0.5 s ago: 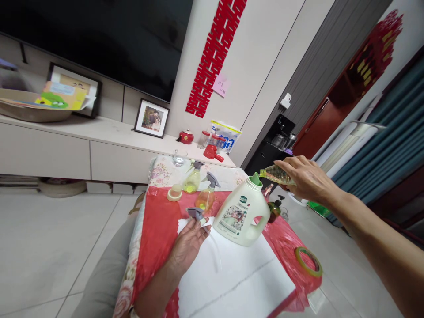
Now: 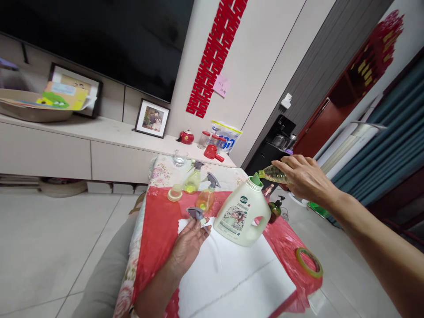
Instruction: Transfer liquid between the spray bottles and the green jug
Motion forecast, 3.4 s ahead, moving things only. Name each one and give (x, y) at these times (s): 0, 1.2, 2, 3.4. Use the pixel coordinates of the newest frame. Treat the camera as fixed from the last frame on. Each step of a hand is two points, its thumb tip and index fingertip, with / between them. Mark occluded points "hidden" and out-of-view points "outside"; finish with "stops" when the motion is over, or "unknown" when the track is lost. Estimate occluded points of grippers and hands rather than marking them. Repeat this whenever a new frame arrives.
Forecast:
clear yellow-green spray bottle body: (278, 175) (276, 170) (278, 166) (242, 270)
right hand: (290, 177)/(274, 163) (289, 170)/(271, 161) (289, 166)/(270, 161) (240, 283)/(248, 249)

